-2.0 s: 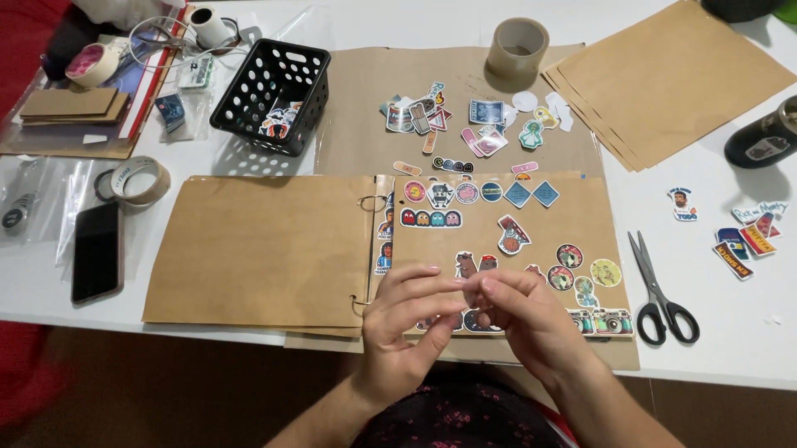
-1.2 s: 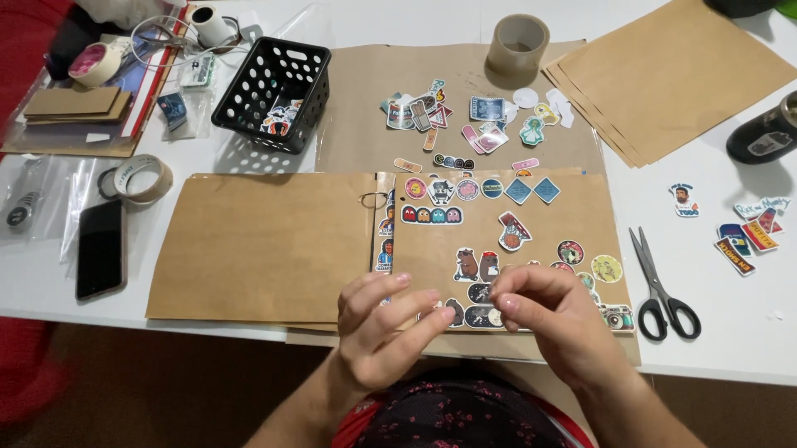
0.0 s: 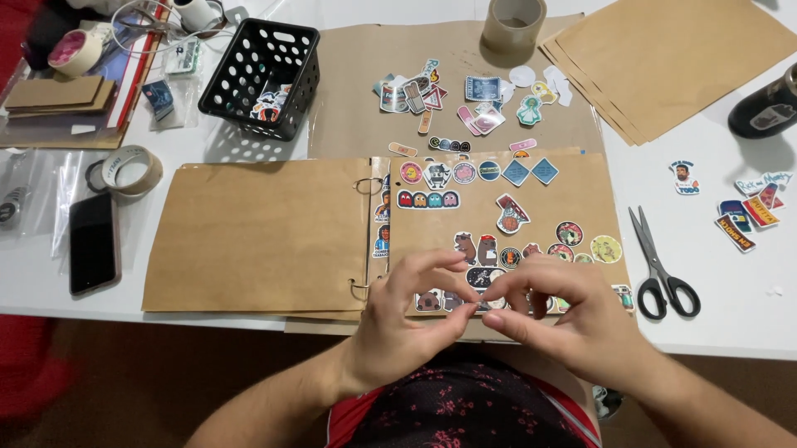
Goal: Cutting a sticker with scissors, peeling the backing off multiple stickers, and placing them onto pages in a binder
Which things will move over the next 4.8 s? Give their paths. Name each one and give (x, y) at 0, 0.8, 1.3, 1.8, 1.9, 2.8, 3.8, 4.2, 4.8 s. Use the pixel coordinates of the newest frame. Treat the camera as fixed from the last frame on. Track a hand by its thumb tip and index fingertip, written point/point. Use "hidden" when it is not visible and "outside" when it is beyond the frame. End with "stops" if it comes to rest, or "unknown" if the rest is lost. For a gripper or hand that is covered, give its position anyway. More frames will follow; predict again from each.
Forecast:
purple Uno card sticker: (488, 119) (488, 119) (488, 119) (488, 119) (488, 119) (488, 119) (490, 95) (483, 211) (472, 254)
left hand: (473, 307)/(461, 259) (455, 308)/(463, 285) (403, 173)/(404, 167) (399, 157)/(397, 148) (398, 157)/(395, 149) (377, 98)/(377, 76) (482, 100)/(482, 100) (465, 218)/(471, 210) (456, 273)/(464, 258)
right hand: (487, 316)/(483, 305) (492, 321)/(489, 298) (598, 170)/(602, 165) (603, 171)/(609, 166) (594, 174)/(601, 168) (589, 175)/(599, 160) (586, 175)/(598, 155) (540, 223)/(556, 190) (469, 298)/(487, 269)

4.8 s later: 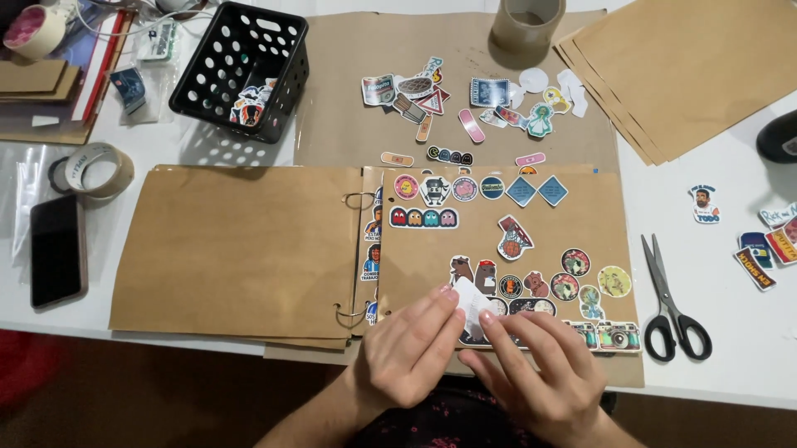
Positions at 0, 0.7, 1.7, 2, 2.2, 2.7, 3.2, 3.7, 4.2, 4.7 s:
purple Uno card sticker: (471, 302) (446, 320) (488, 185) (482, 215) (478, 218) (475, 222) (474, 219) (473, 219) hidden hidden
dark mate cup with metal straw: (780, 139) (780, 139) (780, 139) (780, 139) (780, 139) (780, 139) (780, 139) (780, 139) (780, 139) outside
left hand: (452, 333)/(462, 311) (437, 334)/(440, 326) (456, 314)/(446, 284) (496, 296)/(465, 237) (500, 294)/(463, 236) (499, 291)/(463, 235) (503, 293)/(473, 231) (504, 282)/(476, 231) (498, 274)/(488, 206) (501, 271)/(485, 204)
right hand: (466, 347)/(487, 318) (472, 355)/(456, 329) (496, 181)/(495, 175) (491, 209)/(488, 190) (485, 213)/(485, 188) (483, 216)/(486, 190) (482, 211)/(487, 189) (493, 217)/(504, 197) outside outside

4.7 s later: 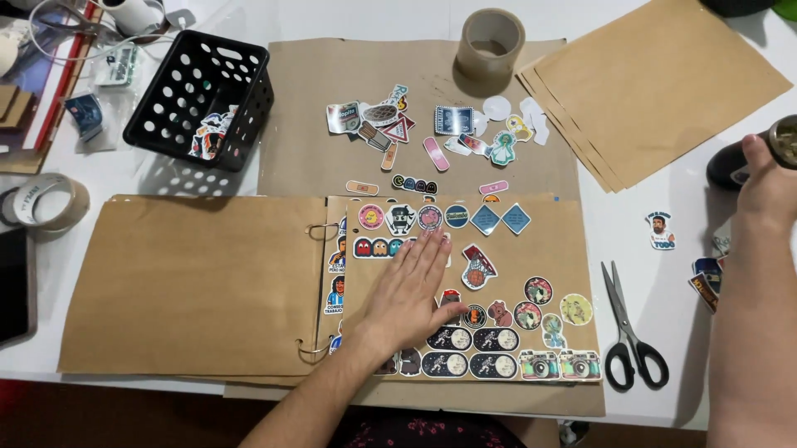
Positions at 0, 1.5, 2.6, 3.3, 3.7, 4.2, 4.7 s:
dark mate cup with metal straw: (757, 156) outside (550, 432) (767, 176) (756, 179) stops
left hand: (468, 306)/(449, 240) (469, 306)/(448, 240) (469, 309)/(452, 244) (474, 306)/(459, 241) (473, 304)/(457, 242) (472, 310)/(440, 238) (385, 364)/(351, 304)
right hand: (751, 133)/(762, 136) outside outside/(618, 362) (733, 162)/outside (756, 173)/outside (520, 189)/(530, 171) (587, 314)/(605, 283)

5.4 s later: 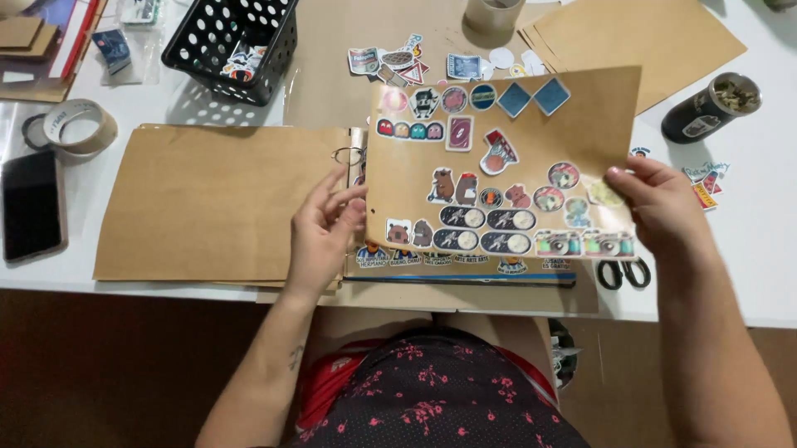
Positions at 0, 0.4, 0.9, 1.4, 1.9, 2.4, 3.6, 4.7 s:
brown binder page with assorted stickers: (501, 167) (553, 81) (557, 5) (581, 86) (500, 201) (472, 204) (482, 199) (454, 198)
left hand: (361, 205)/(346, 169) (316, 244)/(315, 234) (341, 259)/(336, 243) (345, 260)/(341, 261) (342, 256)/(341, 253) (341, 249)/(345, 249) (336, 248)/(339, 242) (335, 246)/(337, 243)
right hand: (607, 177)/(606, 166) (663, 117)/(662, 102) (630, 52)/(636, 10) (723, 127)/(719, 153) (600, 192)/(611, 184) (361, 255)/(360, 248) (401, 278)/(398, 257) (373, 257)/(361, 243)

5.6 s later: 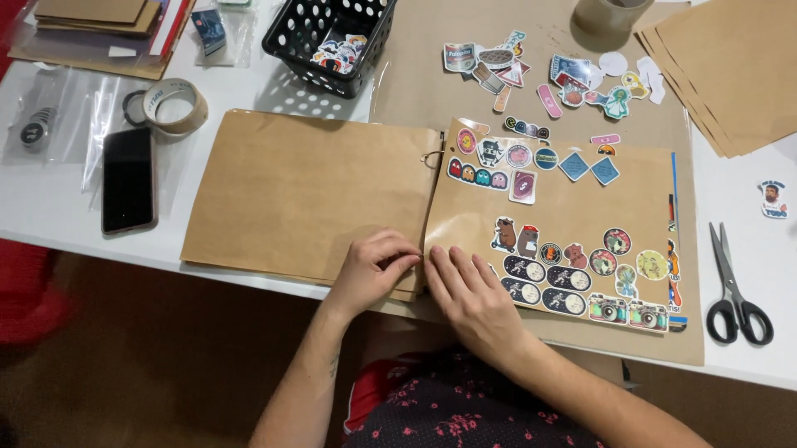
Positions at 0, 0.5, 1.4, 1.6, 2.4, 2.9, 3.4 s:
brown binder page with assorted stickers: (554, 227) (566, 239) (570, 234) (571, 235) (570, 228) (567, 228) (562, 236)
metal binder ring: (435, 159) (435, 159) (435, 159) (435, 159) (445, 148) stops
left hand: (418, 253)/(422, 252) (418, 255)/(423, 254) (424, 255)/(429, 255) (426, 253)/(431, 257) (439, 149)/(447, 148) (436, 152)/(439, 151) (431, 150)/(436, 151)
right hand: (438, 282)/(427, 264) (447, 286)/(437, 266) (445, 259)/(438, 258) (446, 260)/(436, 257) (449, 159)/(453, 156) (475, 149)/(471, 129) (477, 134)/(476, 115)

